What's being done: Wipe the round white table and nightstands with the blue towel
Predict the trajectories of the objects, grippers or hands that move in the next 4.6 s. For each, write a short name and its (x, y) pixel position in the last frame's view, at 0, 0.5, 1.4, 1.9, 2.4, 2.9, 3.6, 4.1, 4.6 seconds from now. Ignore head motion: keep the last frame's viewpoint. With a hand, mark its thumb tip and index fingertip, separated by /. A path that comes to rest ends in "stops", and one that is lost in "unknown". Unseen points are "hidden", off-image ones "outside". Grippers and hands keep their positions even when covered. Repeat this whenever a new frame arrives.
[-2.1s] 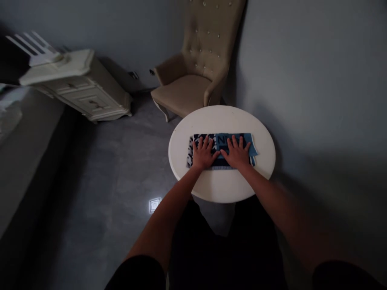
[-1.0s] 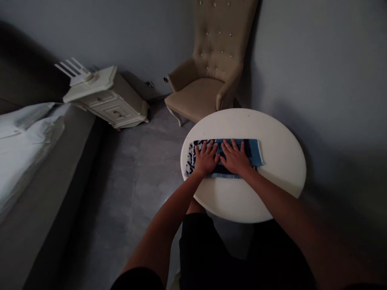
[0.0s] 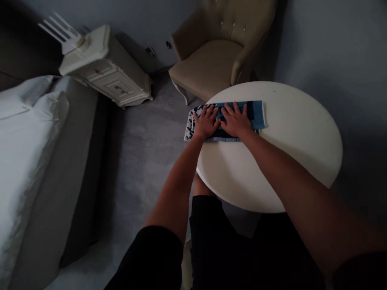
blue patterned towel: (226, 122) (225, 160) (294, 174) (295, 123) (257, 93) (221, 104) (218, 161) (262, 201) (297, 176)
left hand: (219, 119)/(218, 108) (216, 158)/(214, 145) (296, 172)/(289, 153) (305, 119)/(301, 106) (256, 87)/(251, 78) (215, 100)/(208, 97) (204, 163)/(193, 154) (256, 205)/(255, 188) (315, 183)/(308, 160)
right hand: (219, 120)/(221, 108) (219, 160)/(218, 145) (296, 171)/(292, 153) (305, 115)/(316, 102) (258, 83)/(265, 76) (216, 95)/(220, 87) (206, 161)/(208, 145) (269, 204)/(269, 185) (313, 168)/(317, 151)

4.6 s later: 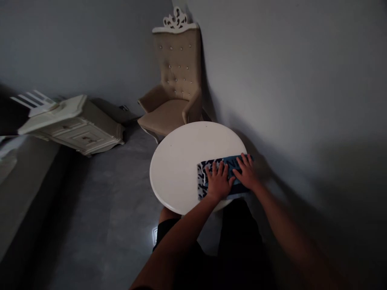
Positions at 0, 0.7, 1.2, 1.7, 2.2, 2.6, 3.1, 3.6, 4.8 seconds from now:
blue patterned towel: (227, 177) (213, 136) (183, 134) (169, 161) (192, 198) (209, 204) (213, 167) (207, 137) (217, 186)
left hand: (234, 178)/(228, 164) (211, 134)/(209, 127) (180, 131)/(178, 127) (166, 160)/(161, 154) (189, 200)/(183, 187) (210, 205)/(204, 189) (212, 166)/(207, 156) (206, 134)/(202, 129) (219, 189)/(214, 174)
right hand: (234, 169)/(235, 158) (212, 129)/(216, 123) (180, 127)/(183, 122) (166, 154)/(169, 146) (190, 191)/(192, 177) (213, 198)/(215, 184) (214, 162)/(216, 152) (206, 132)/(210, 125) (223, 181)/(225, 169)

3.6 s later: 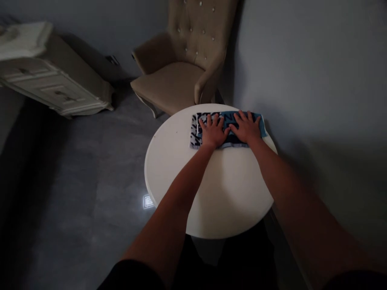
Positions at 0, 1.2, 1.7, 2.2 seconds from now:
blue patterned towel: (228, 130) (236, 205) (238, 206) (246, 150)
left hand: (230, 127)/(223, 117) (241, 214)/(236, 191) (153, 174)/(143, 166) (147, 160)/(152, 164)
right hand: (230, 124)/(234, 113) (247, 202)/(249, 183) (223, 207)/(232, 183) (231, 147)/(239, 133)

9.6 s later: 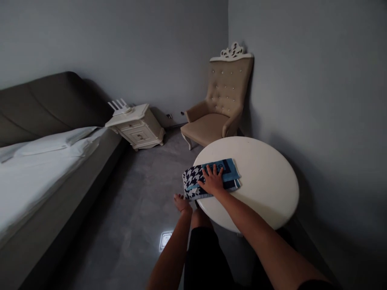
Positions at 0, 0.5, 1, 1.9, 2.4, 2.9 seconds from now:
blue patterned towel: (211, 179) (250, 215) (278, 182) (231, 145) (220, 149) (258, 147)
right hand: (198, 181)/(203, 169) (235, 218)/(237, 200) (267, 177)/(273, 169) (221, 143)/(226, 138) (212, 149)/(216, 143) (247, 140)/(254, 137)

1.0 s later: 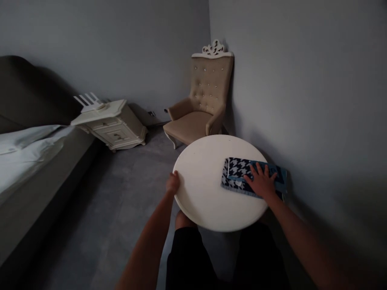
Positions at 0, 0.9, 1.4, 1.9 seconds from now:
blue patterned towel: (254, 178) (212, 144) (201, 149) (238, 145)
right hand: (245, 174)/(250, 166) (202, 142)/(208, 137) (192, 148)/(197, 142) (227, 139)/(234, 136)

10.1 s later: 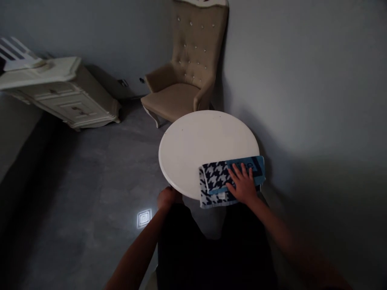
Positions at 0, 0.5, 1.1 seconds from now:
blue patterned towel: (232, 180) (238, 143) (225, 120)
left hand: (177, 187)/(174, 192) (176, 187)/(175, 188) (168, 186)/(170, 187)
right hand: (227, 183)/(228, 170) (233, 140)/(238, 133) (216, 114)/(224, 111)

